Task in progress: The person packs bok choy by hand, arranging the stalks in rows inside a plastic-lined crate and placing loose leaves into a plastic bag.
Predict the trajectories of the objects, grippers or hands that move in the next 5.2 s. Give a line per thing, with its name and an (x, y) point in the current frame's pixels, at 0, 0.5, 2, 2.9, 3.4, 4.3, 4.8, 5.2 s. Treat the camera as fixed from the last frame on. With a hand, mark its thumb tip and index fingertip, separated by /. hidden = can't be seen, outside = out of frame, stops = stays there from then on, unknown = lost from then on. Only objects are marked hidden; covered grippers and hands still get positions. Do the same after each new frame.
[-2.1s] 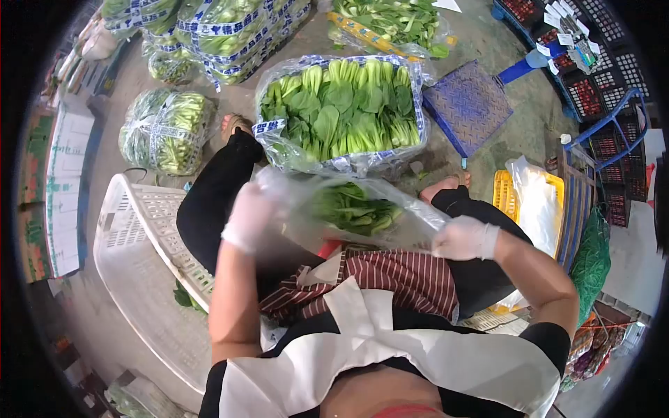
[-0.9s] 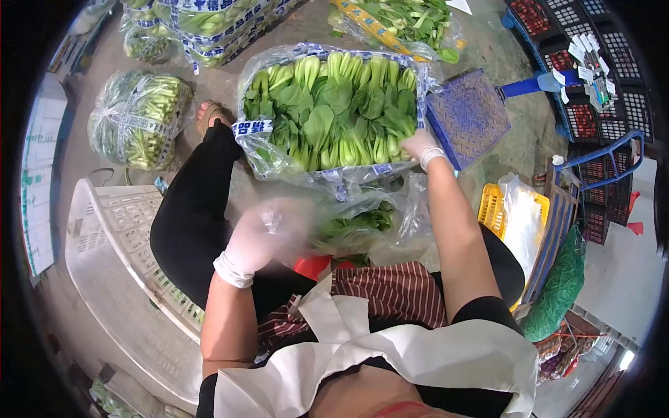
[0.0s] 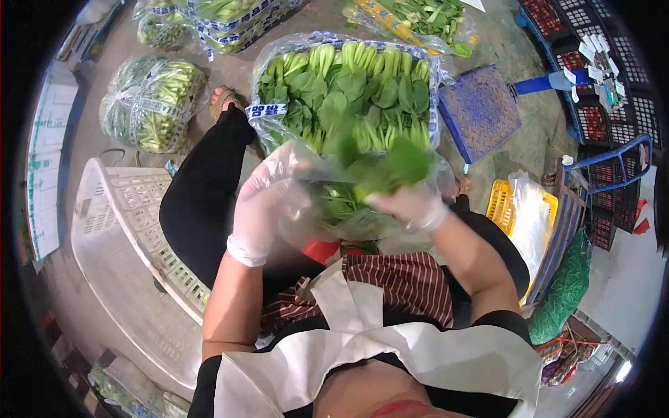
clear plastic bag: (350, 209) (350, 199) (349, 192) (371, 192) (364, 199) (367, 202) (366, 196) (358, 191)
handful of small bok choy: (385, 169) (355, 200) (355, 200) (355, 200) (355, 200) hidden hidden hidden
loose bok choy leaf: hidden hidden hidden hidden hidden (414, 93) (330, 30) (330, 30)
left hand: (286, 184)/(292, 149) (284, 186)/(287, 146) (284, 194)/(294, 156) (306, 199)/(315, 165) (298, 202)/(309, 166) (306, 202)/(315, 169) (306, 202)/(316, 168) (314, 204)/(320, 175)
right hand: (368, 202)/(364, 167) (394, 127)/(406, 126) (402, 130)/(417, 129) (419, 107)/(419, 103) (411, 123)/(423, 126) (430, 92)/(428, 99) (424, 61)/(421, 62) (373, 70)/(412, 60)

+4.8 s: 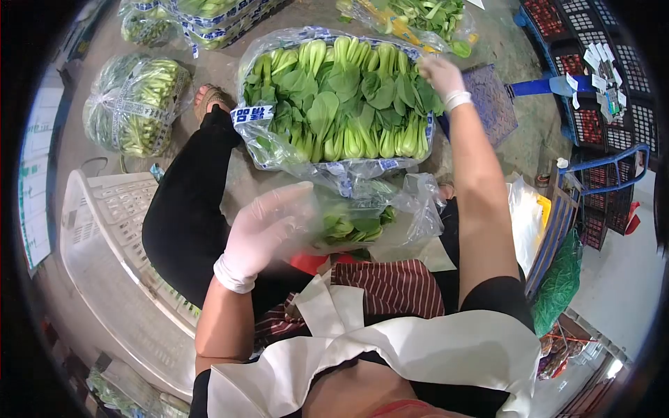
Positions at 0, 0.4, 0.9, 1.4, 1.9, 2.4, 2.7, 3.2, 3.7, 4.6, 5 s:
clear plastic bag: (361, 217) (351, 217) (335, 211) (332, 208) (332, 216) (331, 214) (322, 212) (325, 209) (321, 205) (322, 212) (327, 213)
handful of small bok choy: (385, 67) (385, 67) (385, 67) (363, 59) (368, 65) (352, 61) (389, 84) (320, 208) stops
small bok choy head: hidden hidden hidden hidden hidden hidden hidden (373, 61) (356, 68) (335, 195) (341, 212)
left hand: (296, 225)/(307, 186) (305, 227)/(311, 192) (295, 222)/(296, 187) (331, 160)/(287, 152) (306, 245)/(285, 194) (283, 199)/(284, 188) (265, 196)/(264, 194) (258, 168)/(268, 142) (256, 169)/(264, 144) (254, 167)/(267, 149) (267, 185)/(291, 163)
right hand: (423, 61)/(419, 62) (367, 69)/(409, 59) (366, 75)/(414, 62) (352, 50)/(372, 43) (368, 62)/(372, 56) (366, 47)/(379, 45) (393, 55)/(400, 48) (317, 97)/(315, 95) (364, 60)/(368, 48) (335, 186)/(318, 175) (352, 220)/(338, 215)

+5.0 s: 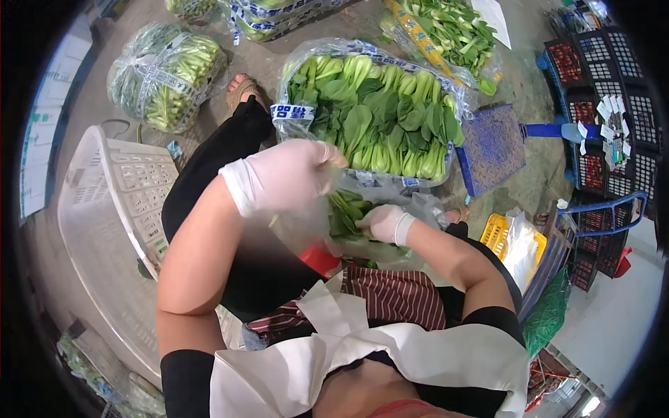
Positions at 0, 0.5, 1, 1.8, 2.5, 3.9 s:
small bok choy head: (361, 222) (385, 213) stops
bunch of large bok choy: (361, 77) (361, 77) (361, 77) (335, 83) (390, 81) (342, 80)
left hand: (319, 182)/(342, 167) (305, 173)/(312, 151) (341, 213)/(371, 172) (281, 168)/(309, 132) (328, 133)/(324, 112) (346, 106)/(344, 80)
right hand: (370, 230)/(356, 224) (475, 93)/(467, 86) (410, 111)/(403, 109) (351, 67)/(350, 61) (415, 82)/(425, 68) (378, 129)/(380, 104)

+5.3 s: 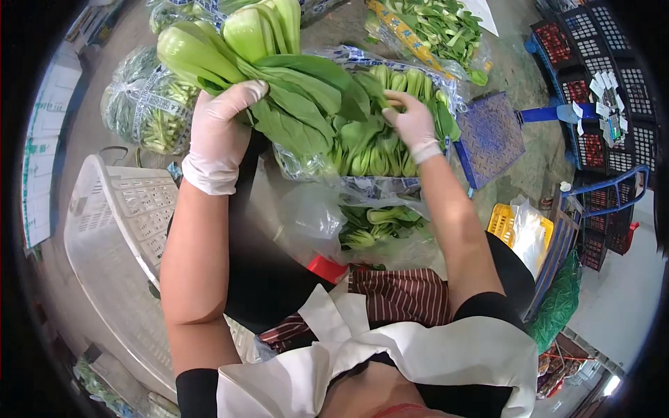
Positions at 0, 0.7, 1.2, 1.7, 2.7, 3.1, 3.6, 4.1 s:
bunch of large bok choy: (267, 73) (88, 275) (176, 309) hidden hidden hidden hidden hidden
bunch of large bok choy: hidden (395, 94) (395, 94) (378, 88) (373, 89) (385, 89) (413, 141) (384, 116)
left hand: (255, 87)/(261, 58) (83, 288)/(76, 265) (179, 291)/(174, 283) (93, 243)/(77, 234) (321, 121)/(318, 103) (328, 124)/(323, 107) (398, 188)/(408, 92) (391, 161)/(389, 96)
right hand: (389, 112)/(388, 93) (387, 274)/(381, 254) (421, 190)/(410, 182) (374, 75)/(393, 66) (369, 86)/(374, 70) (382, 89)/(391, 73) (400, 152)/(411, 95) (408, 181)/(441, 95)

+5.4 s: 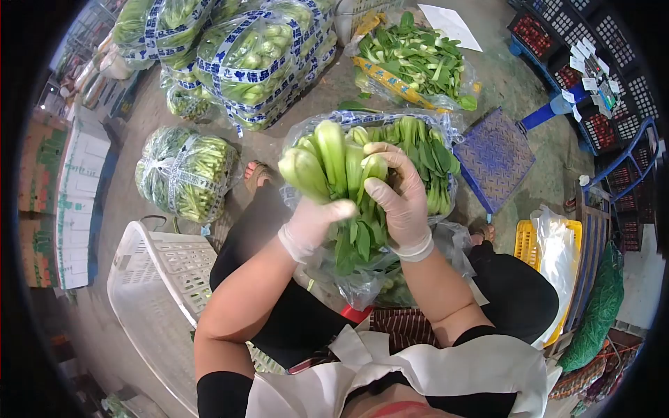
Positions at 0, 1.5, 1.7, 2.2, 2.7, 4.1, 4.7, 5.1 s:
bunch of large bok choy: (337, 183) (360, 212) (348, 205) (260, 183) (168, 360) hidden hidden hidden
pair of slim bok choy stalks: (373, 172) (402, 148) (456, 124) (387, 261) (383, 271) hidden hidden hidden
bunch of large bok choy: hidden hidden hidden (412, 147) (412, 147) (409, 134) (424, 188) (416, 215)
left hand: (357, 206)/(357, 160) (362, 248)/(375, 189) (350, 235)/(358, 186) (270, 199)/(272, 166) (166, 363)/(153, 344) (345, 186)/(341, 152) (391, 212)/(394, 165) (403, 246)/(375, 176)
right hand: (369, 186)/(373, 163) (410, 157)/(407, 130) (476, 119)/(470, 91) (397, 269)/(397, 260) (384, 287)/(380, 262) (401, 134)/(425, 119) (451, 191)/(439, 129) (423, 207)/(411, 170)

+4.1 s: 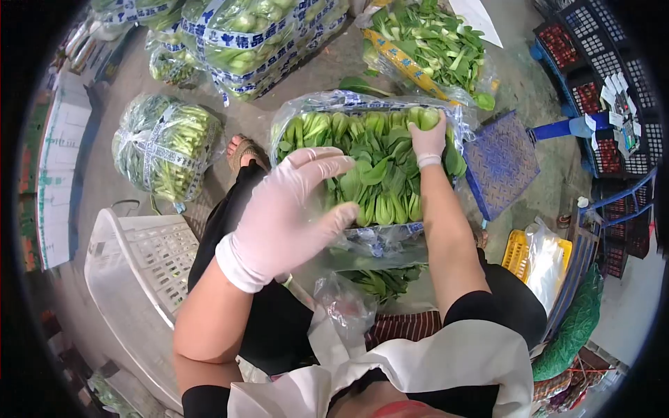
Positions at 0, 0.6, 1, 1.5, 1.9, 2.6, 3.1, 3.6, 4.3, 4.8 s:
clear plastic bag: (371, 282) (371, 282) (371, 282) (371, 282) (371, 282) (388, 297) (366, 274) (352, 267) (364, 265) (383, 303)
bunch of large bok choy: (420, 127) (452, 233) (434, 258) (147, 357) (217, 389) hidden hidden hidden hidden hidden
loose bok choy leaf: hidden hidden hidden (374, 292) (361, 273) hidden hidden hidden hidden hidden
handful of bok choy: hidden hidden hidden (397, 135) (397, 135) (397, 135) (370, 127) (360, 131) (364, 133) (408, 122)
left hand: (352, 213)/(350, 165) (402, 245)/(420, 195) (411, 287)/(391, 202) (162, 363)/(152, 339) (189, 357)/(154, 339) (334, 355)/(335, 342) (350, 345)/(342, 330) (352, 338)/(341, 323) (341, 325)/(336, 312) (342, 338)/(366, 264)
right hand: (410, 125)/(439, 112) (487, 249)/(480, 155) (447, 256)/(438, 202) (381, 293)/(386, 283) (361, 275)/(366, 268) (490, 85)/(477, 78) (359, 129)/(376, 114) (345, 138)/(357, 113) (359, 134)/(360, 120) (433, 112)/(437, 95)

